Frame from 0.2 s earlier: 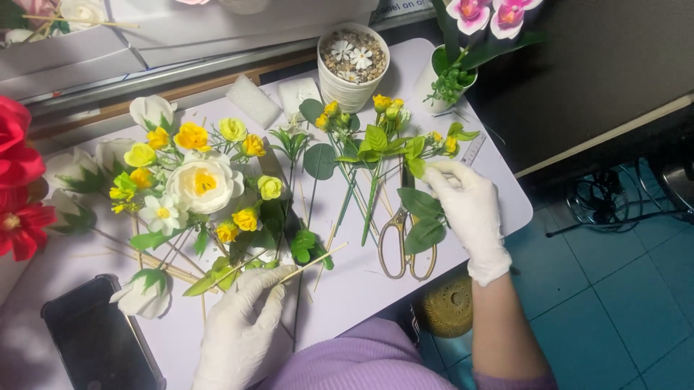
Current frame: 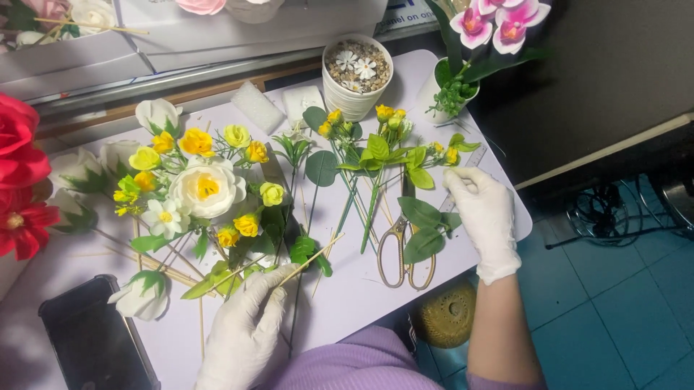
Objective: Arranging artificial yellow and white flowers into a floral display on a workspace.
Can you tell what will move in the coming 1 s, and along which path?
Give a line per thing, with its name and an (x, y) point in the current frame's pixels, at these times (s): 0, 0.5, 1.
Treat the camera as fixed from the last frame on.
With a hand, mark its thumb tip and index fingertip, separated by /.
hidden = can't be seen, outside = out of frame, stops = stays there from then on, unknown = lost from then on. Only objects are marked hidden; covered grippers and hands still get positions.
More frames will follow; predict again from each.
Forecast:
thin wooden skewer: (310, 260) (308, 274) (278, 285)
left hand: (281, 295)/(294, 272) (274, 301)/(284, 279) (251, 314)/(257, 295)
right hand: (446, 178)/(444, 173) (333, 216)/(327, 210) (302, 222)/(299, 219)

